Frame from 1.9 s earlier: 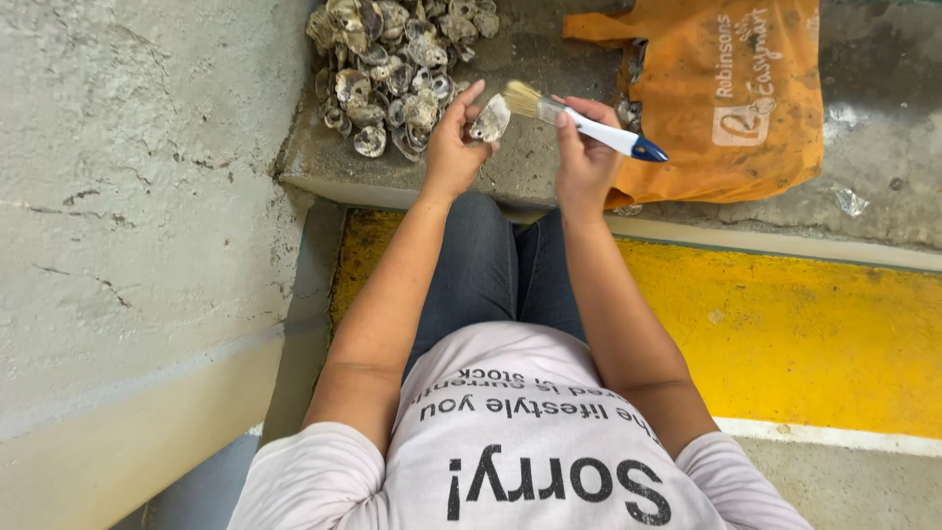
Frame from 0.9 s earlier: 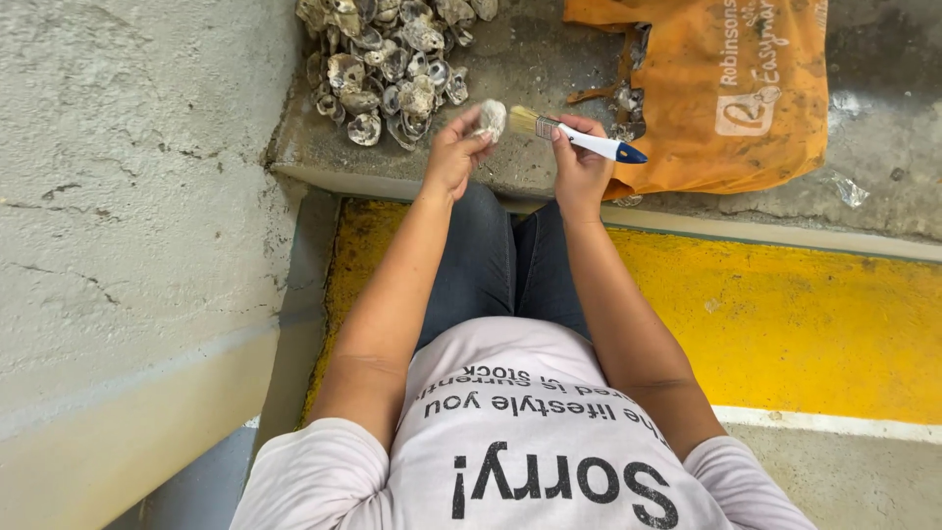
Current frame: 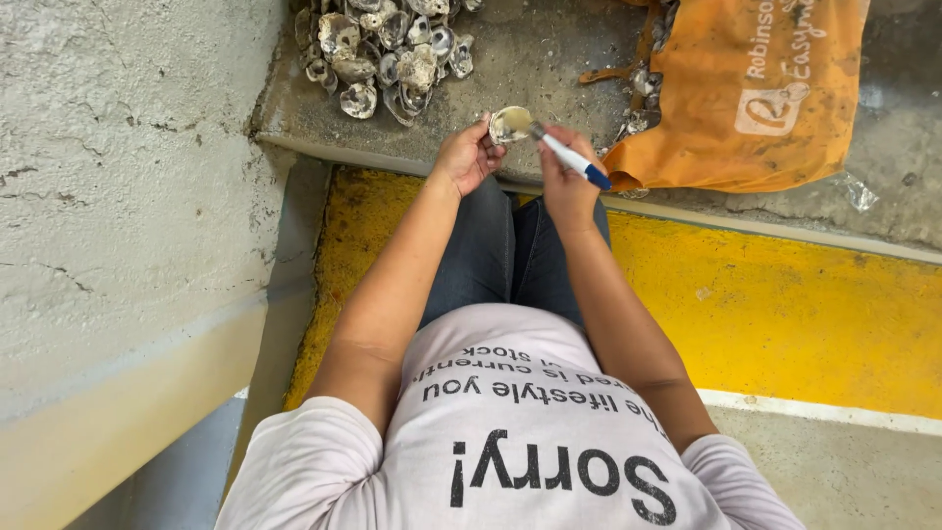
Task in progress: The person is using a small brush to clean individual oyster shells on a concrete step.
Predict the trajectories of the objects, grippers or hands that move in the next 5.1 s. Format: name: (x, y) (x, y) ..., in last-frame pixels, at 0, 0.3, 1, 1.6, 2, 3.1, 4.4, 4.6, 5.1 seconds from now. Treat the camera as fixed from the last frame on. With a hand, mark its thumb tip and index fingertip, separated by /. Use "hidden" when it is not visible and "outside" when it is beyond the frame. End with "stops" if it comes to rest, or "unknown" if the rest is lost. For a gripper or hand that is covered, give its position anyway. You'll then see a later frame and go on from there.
oyster shell: (509, 125) (506, 119) (515, 106) (517, 106) (519, 110) (515, 121) (517, 102) stops
small paintbrush with white and blue handle: (558, 149) (539, 158) (598, 129) (604, 120) (601, 125) (569, 152) (596, 129) (567, 144) (578, 148)
left hand: (484, 114)/(498, 126) (481, 107)/(496, 119) (499, 122)/(507, 104) (504, 121)/(510, 102) (497, 117)/(507, 108) (495, 102)/(509, 116) (502, 116)/(510, 102) (505, 115)/(512, 96) (503, 112)/(508, 90)
right hand: (536, 148)/(543, 133) (523, 150)/(526, 138) (577, 121)/(587, 109) (577, 110)/(584, 102) (575, 116)/(584, 105) (555, 136)/(562, 128) (571, 119)/(580, 106) (545, 137)/(553, 126) (556, 135)/(565, 123)

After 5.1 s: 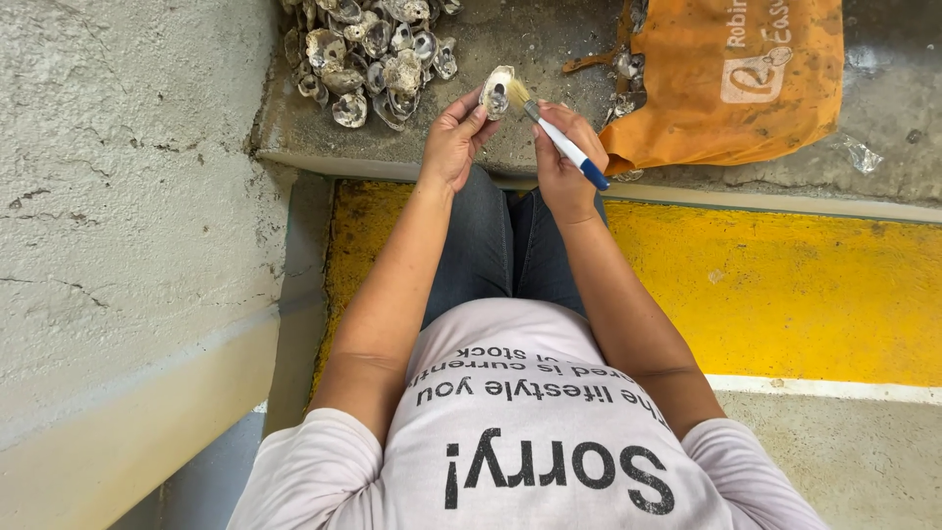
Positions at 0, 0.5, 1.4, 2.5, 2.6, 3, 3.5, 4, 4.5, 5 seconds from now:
small paintbrush with white and blue handle: (556, 135) (542, 131) (557, 127) (539, 133) (568, 120) (564, 125) (545, 125) (576, 119) (552, 132) (572, 120)
right hand: (534, 125)/(541, 112) (521, 125)/(527, 114) (540, 116)/(548, 102) (518, 130)/(523, 119) (537, 118)/(542, 107) (545, 116)/(550, 102) (520, 122)/(528, 113) (555, 106)/(563, 91) (529, 127)/(537, 114) (547, 110)/(552, 95)

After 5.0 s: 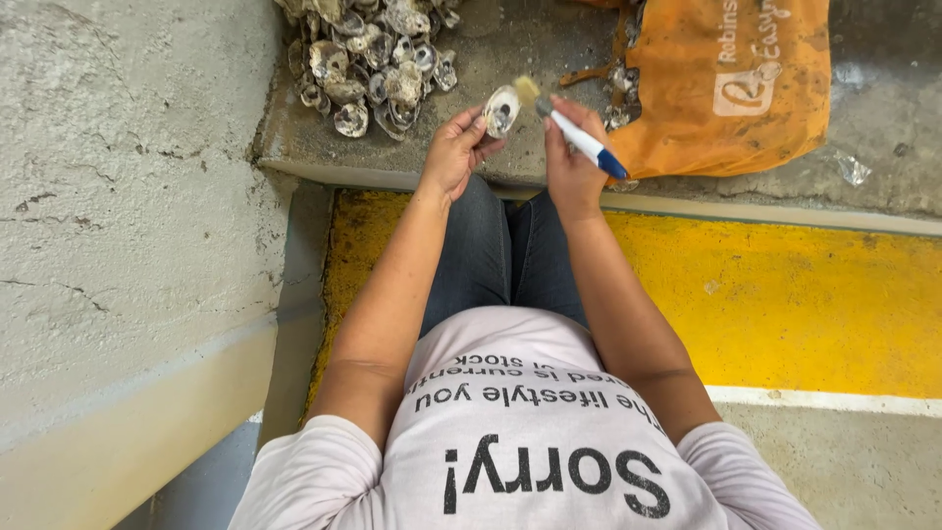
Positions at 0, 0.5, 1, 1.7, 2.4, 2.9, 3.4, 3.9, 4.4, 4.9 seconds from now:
oyster shell: (500, 112) (504, 106) (501, 112) (493, 102) (498, 104) (498, 108) (496, 101) (497, 97) (492, 108) (482, 74)
small paintbrush with white and blue handle: (570, 130) (543, 140) (572, 125) (601, 122) (590, 124) (576, 125) (597, 125) (562, 132) (586, 111) (544, 134)
left hand: (484, 120)/(495, 107) (475, 109)/(493, 107) (474, 108)/(491, 104) (494, 124)/(475, 81) (499, 126)/(479, 72) (495, 129)/(488, 83) (487, 114)/(483, 77) (478, 109)/(487, 82) (489, 114)/(491, 96) (468, 75)/(471, 71)
right hand: (545, 119)/(550, 105) (520, 137)/(526, 125) (548, 117)/(554, 103) (568, 113)/(576, 105) (568, 112)/(578, 101) (548, 125)/(557, 112) (571, 112)/(580, 101) (535, 131)/(544, 118) (556, 101)/(568, 88) (517, 124)/(526, 110)

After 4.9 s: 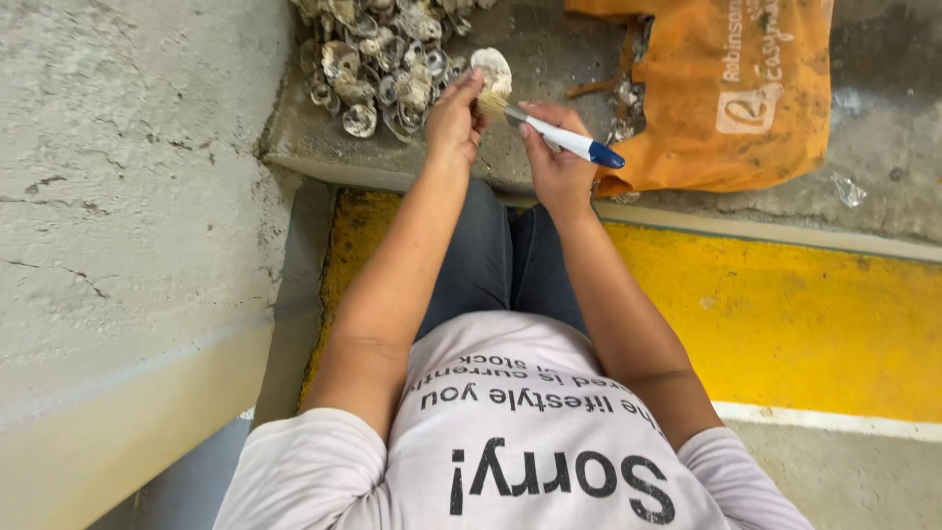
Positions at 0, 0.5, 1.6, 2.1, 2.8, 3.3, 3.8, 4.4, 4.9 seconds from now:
oyster shell: (490, 74) (497, 83) (491, 88) (488, 88) (480, 87) (495, 92) (495, 110) stops
small paintbrush with white and blue handle: (551, 131) (580, 113) (606, 96) (573, 98) (575, 120) (588, 101) (569, 96) (567, 104) (592, 119)
left hand: (476, 74)/(479, 71) (484, 80)/(487, 79) (490, 102)/(472, 100) (488, 102)/(469, 103) (473, 94)/(467, 90) (483, 99)/(486, 60) (487, 105)/(493, 71) (483, 102)/(466, 46) (477, 107)/(482, 74)
right hand: (525, 121)/(534, 107) (551, 113)/(563, 98) (583, 82)/(592, 76) (549, 89)/(561, 78) (548, 116)/(560, 104) (564, 94)/(574, 82) (537, 100)/(544, 88) (542, 102)/(553, 91) (564, 108)/(575, 97)

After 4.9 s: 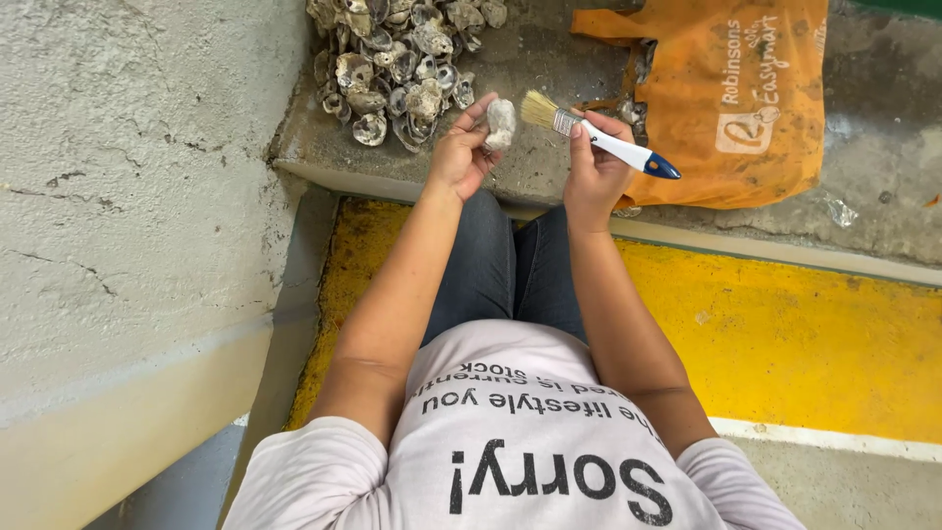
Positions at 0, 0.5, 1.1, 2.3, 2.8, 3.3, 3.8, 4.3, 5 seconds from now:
small paintbrush with white and blue handle: (599, 137) (550, 153) (560, 147) (555, 139) (552, 153) (560, 145) (561, 147) (569, 138) (564, 151)
left hand: (486, 121)/(492, 90) (468, 105)/(501, 113) (470, 102)/(505, 116) (484, 102)/(511, 112) (480, 109)/(511, 109) (482, 106)/(509, 108) (483, 108)/(513, 104) (485, 113)/(511, 113) (481, 103)/(513, 110)
right hand: (573, 125)/(583, 115) (533, 148)/(542, 136) (535, 133)/(545, 122) (527, 139)/(534, 127) (533, 143)/(542, 133) (535, 141)/(542, 129) (543, 139)/(552, 128) stops

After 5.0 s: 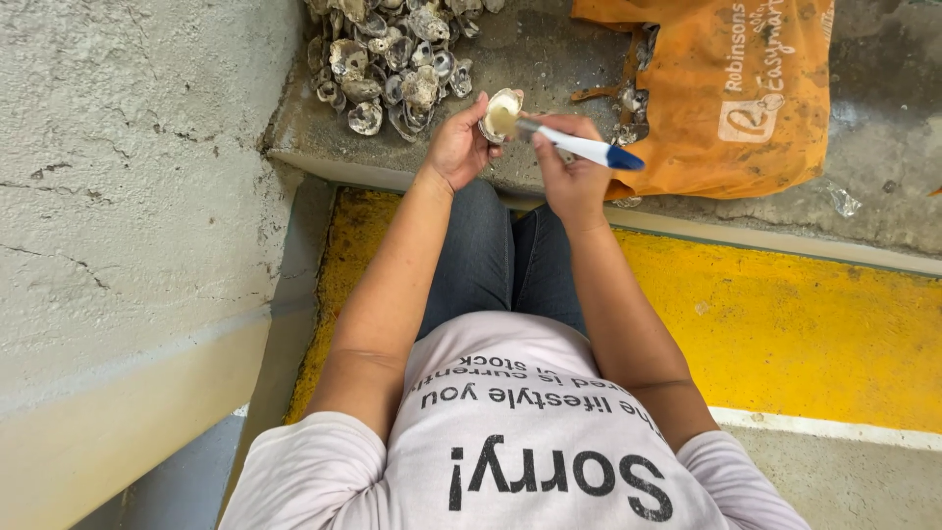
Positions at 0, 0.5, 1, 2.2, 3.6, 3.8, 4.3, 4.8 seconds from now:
oyster shell: (500, 116) (502, 117) (501, 116) (494, 108) (499, 108) (497, 103) (497, 103) (496, 94)
small paintbrush with white and blue handle: (565, 140) (568, 126) (558, 145) (574, 123) (561, 138) (584, 129) (562, 134) (594, 118)
left hand: (481, 89)/(513, 97) (483, 92)/(515, 100) (483, 90)/(519, 97) (506, 125)/(488, 68) (503, 117)/(501, 99) (496, 120)/(494, 99) (500, 119)/(493, 100) (481, 103)/(485, 88)
right hand: (542, 131)/(551, 121) (542, 123)/(549, 112) (539, 133)/(546, 123) (542, 118)/(550, 106) (541, 129)/(548, 117) (548, 122)/(556, 113) (545, 123)/(553, 112) (562, 107)/(571, 98)

